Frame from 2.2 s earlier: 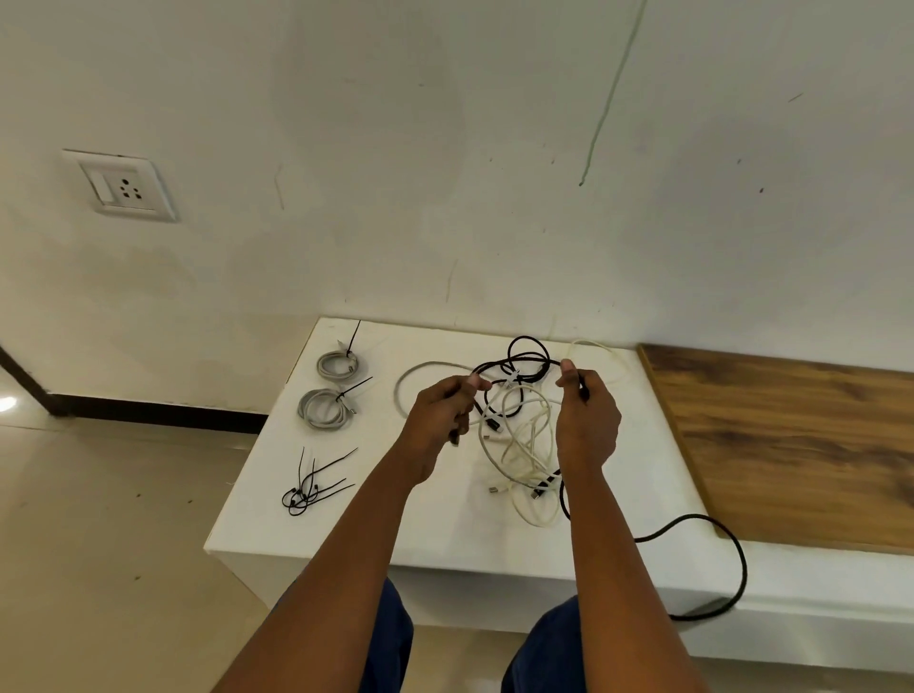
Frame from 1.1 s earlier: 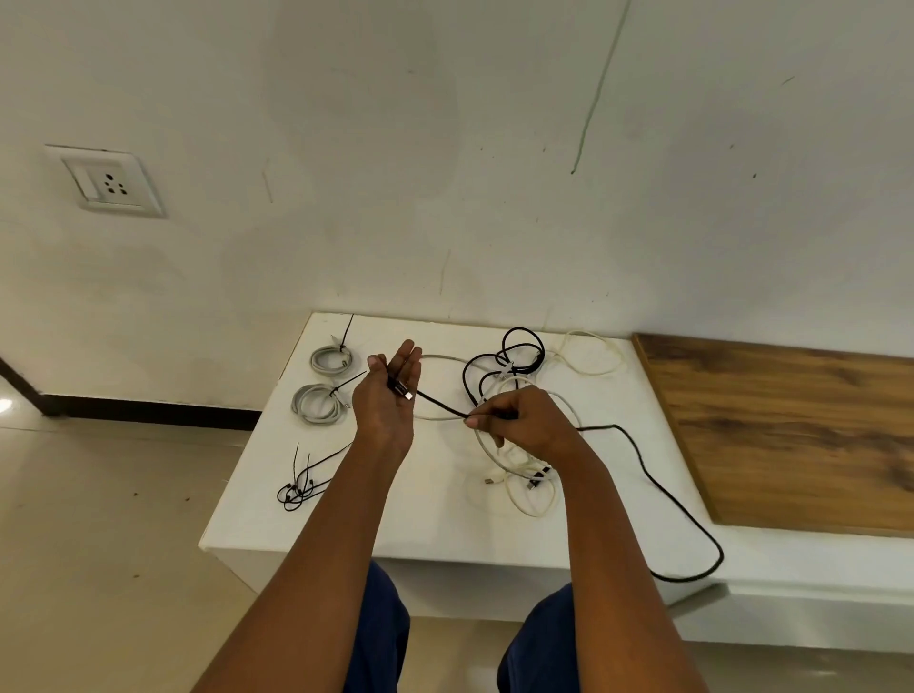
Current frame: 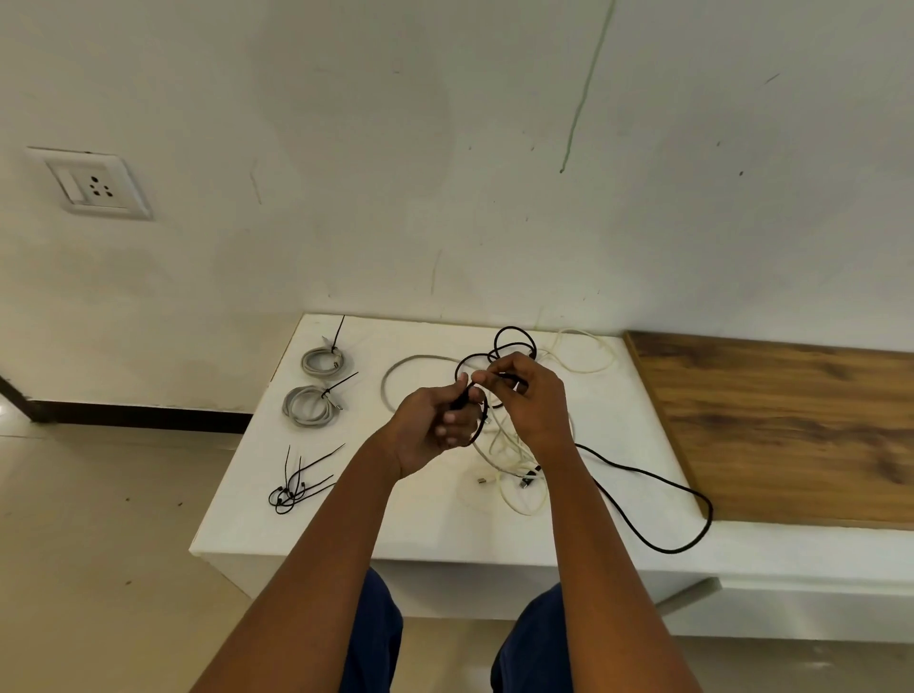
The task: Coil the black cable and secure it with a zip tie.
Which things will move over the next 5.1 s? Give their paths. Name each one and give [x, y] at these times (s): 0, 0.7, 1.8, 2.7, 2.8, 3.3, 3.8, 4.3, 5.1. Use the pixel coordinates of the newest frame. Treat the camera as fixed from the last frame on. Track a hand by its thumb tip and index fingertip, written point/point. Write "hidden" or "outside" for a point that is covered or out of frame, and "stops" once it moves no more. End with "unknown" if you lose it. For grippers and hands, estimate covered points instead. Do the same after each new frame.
black USB cable: [483, 400] [433, 387] [478, 375] [402, 395] [403, 397] [462, 391] [480, 383] [435, 368] [400, 380]
left hand: [470, 374]/[474, 396] [355, 361]/[363, 355] [449, 349]/[453, 359] [359, 369]/[372, 355] [371, 366]/[385, 356] [453, 356]/[484, 384] [453, 345]/[465, 356] [410, 339]/[405, 341] [379, 349]/[398, 349]
right hand: [475, 369]/[486, 376] [482, 390]/[478, 393] [494, 351]/[486, 373] [467, 388]/[459, 399] [461, 385]/[451, 395] [485, 351]/[476, 359] [493, 352]/[476, 352] [467, 379]/[459, 383] [448, 406]/[446, 405]

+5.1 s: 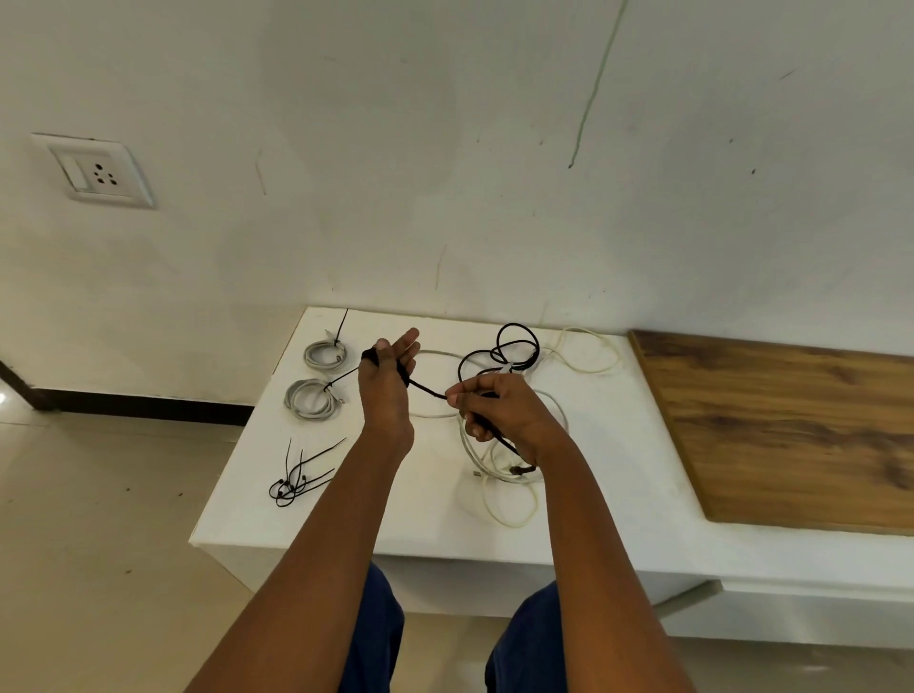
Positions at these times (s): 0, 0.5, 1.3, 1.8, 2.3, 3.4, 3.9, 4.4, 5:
black USB cable: [403, 374] [454, 367] [481, 403] [462, 378] [442, 364] [397, 371] [455, 405] [459, 392] [448, 388]
left hand: [382, 343]/[401, 344] [462, 372]/[463, 384] [487, 389]/[479, 425] [446, 341]/[446, 364] [443, 348]/[445, 376] [389, 348]/[405, 355] [461, 369]/[475, 401] [445, 352]/[455, 381] [439, 353]/[461, 377]
right hand: [451, 401]/[449, 401] [468, 387]/[465, 382] [501, 377]/[495, 376] [477, 369]/[469, 370] [496, 369]/[478, 382] [470, 395]/[454, 404] [498, 380]/[469, 365] [471, 374]/[455, 354] [460, 386]/[456, 337]

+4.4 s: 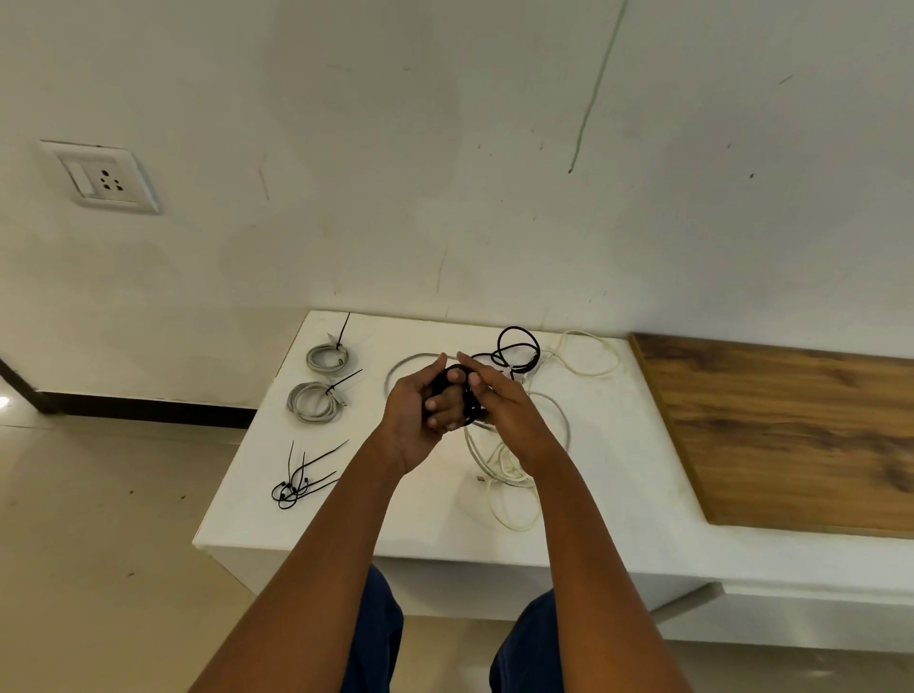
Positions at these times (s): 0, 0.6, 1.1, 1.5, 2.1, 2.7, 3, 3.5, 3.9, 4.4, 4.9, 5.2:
black USB cable: [460, 394] [449, 391] [450, 389] [435, 405] [419, 426] [423, 425] [426, 424] [432, 430] [432, 431] [429, 437] [429, 438] [449, 446]
black zip tie: hidden hidden hidden hidden hidden hidden [318, 457] [329, 458] [337, 455] [336, 455] [346, 420] [404, 396]
left hand: [446, 355]/[456, 383] [440, 355]/[462, 379] [427, 361]/[440, 375] [415, 373]/[421, 390] [312, 427]/[311, 429] [304, 453]/[285, 460] [321, 430]/[312, 449] [328, 443]/[314, 455] [342, 435]/[332, 445] [344, 433]/[333, 440] [351, 390]/[345, 397] [405, 372]/[401, 374]
right hand: [472, 376]/[456, 357] [461, 388]/[457, 340] [467, 361]/[443, 352] [446, 374]/[421, 363] [433, 401]/[411, 394] [436, 400]/[417, 394] [439, 399]/[419, 393] [443, 402]/[422, 395] [439, 404]/[419, 397] [428, 406]/[411, 402] [411, 406]/[407, 402] [422, 406]/[423, 411]

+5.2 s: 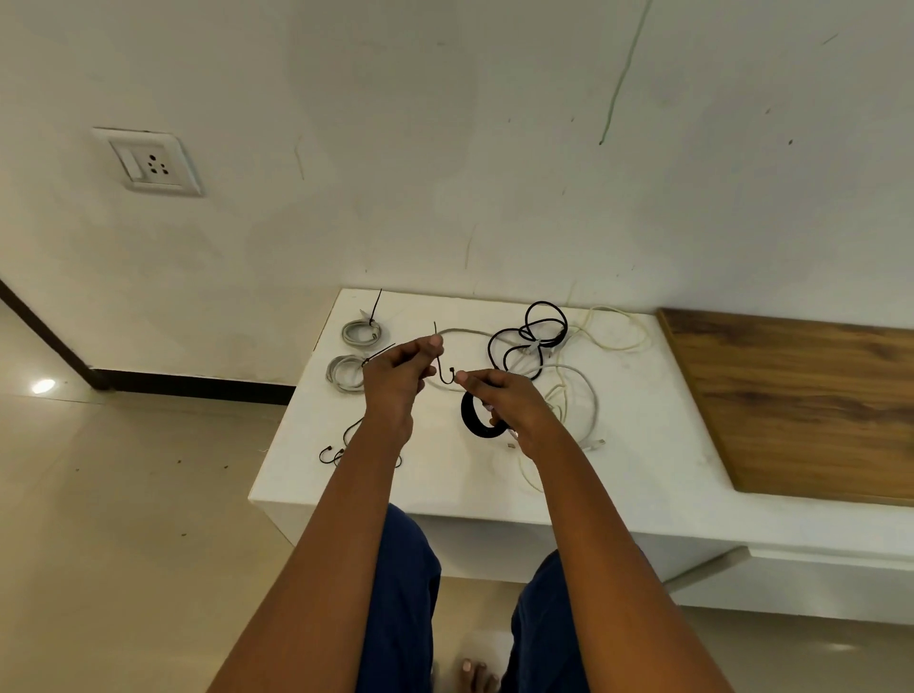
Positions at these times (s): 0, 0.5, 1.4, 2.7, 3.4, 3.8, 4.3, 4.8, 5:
black USB cable: [483, 412] [509, 389] [532, 367] [512, 369] [521, 373] [521, 375] [515, 378] [505, 375] [505, 375]
black zip tie: [440, 364] [481, 351] [515, 352] [495, 364] hidden hidden [522, 358] [495, 326] [500, 327]
left hand: [441, 341]/[437, 343] [480, 330]/[482, 335] [517, 363]/[521, 362] [493, 352]/[497, 370] [505, 359]/[510, 372] [510, 372]/[520, 371] [516, 360]/[515, 353] [497, 333]/[491, 316] [496, 331]/[497, 326]
right hand: [457, 373]/[457, 379] [495, 353]/[493, 352] [522, 336]/[518, 333] [509, 352]/[492, 351] [524, 358]/[515, 354] [533, 348]/[525, 349] [532, 346]/[520, 349] [509, 338]/[499, 341] [510, 337]/[504, 348]

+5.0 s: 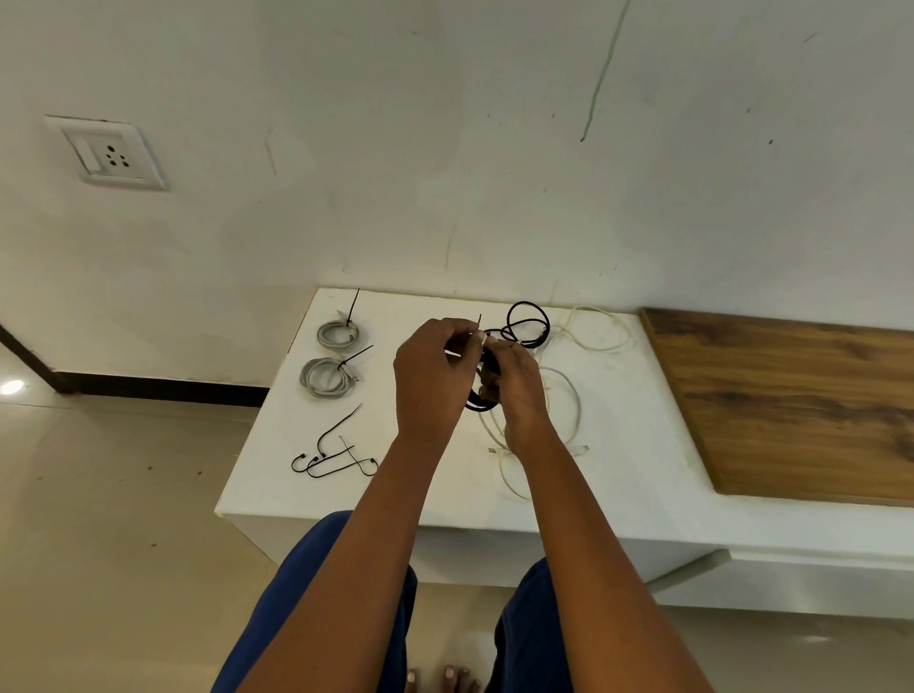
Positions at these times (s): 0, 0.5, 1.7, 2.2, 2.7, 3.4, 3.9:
black USB cable: [484, 380] [483, 388] [476, 384] [475, 381] [473, 382] [421, 321] [390, 343]
black zip tie: [478, 330] hidden [466, 340] [469, 340] [464, 345] [458, 287] [416, 315]
left hand: [474, 335]/[475, 329] [476, 348]/[477, 345] [467, 338]/[466, 333] [467, 329]/[470, 323] [458, 330]/[460, 327] [385, 320]/[406, 333] [379, 352]/[374, 350]
right hand: [490, 341]/[483, 352] [490, 341]/[481, 350] [474, 347]/[465, 349] [483, 346]/[469, 346] [469, 345]/[460, 369] [440, 321]/[441, 308] [401, 348]/[393, 337]

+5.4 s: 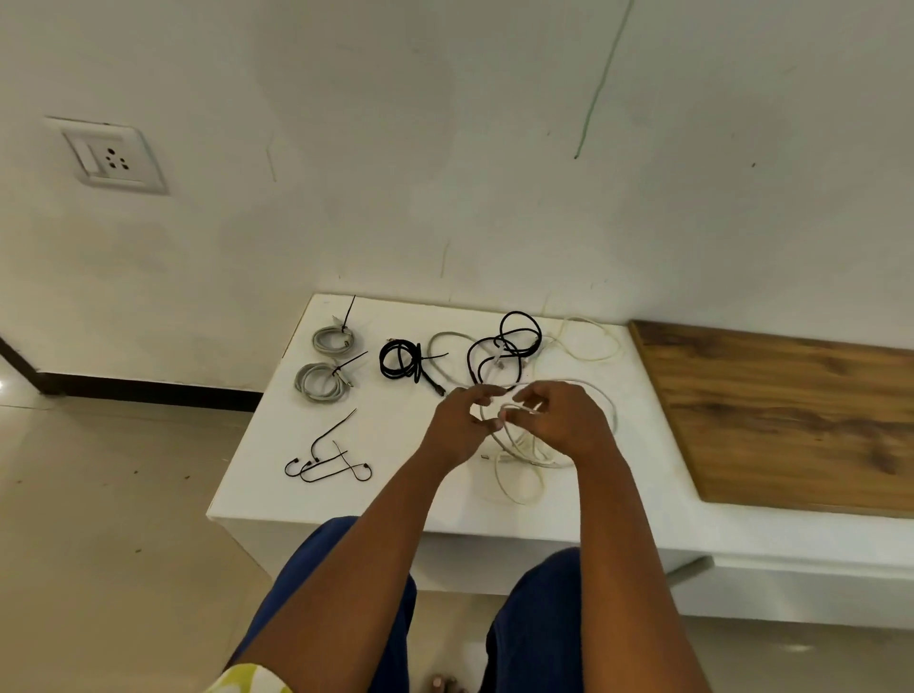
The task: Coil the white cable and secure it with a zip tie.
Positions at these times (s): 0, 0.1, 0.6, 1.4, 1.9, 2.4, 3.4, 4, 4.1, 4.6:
white USB cable: [520, 433] [525, 431] [508, 376] [516, 360] [514, 367] [537, 388] [556, 357] [539, 361] [536, 358] [532, 353]
left hand: [501, 424]/[503, 391] [514, 428]/[514, 399] [480, 372]/[494, 375] [471, 350]/[484, 359] [476, 342]/[482, 346] [438, 317]/[451, 319] [505, 347]/[526, 387] [522, 353]/[528, 361] [524, 363]/[533, 365] [525, 363]/[522, 347]
right hand: [503, 410]/[513, 407] [512, 410]/[515, 416] [526, 362]/[523, 369] [546, 353]/[550, 341] [567, 341]/[542, 353] [548, 351]/[570, 365] [617, 334]/[612, 324] [564, 341]/[569, 327] [553, 344]/[567, 329] [581, 346]/[569, 339]

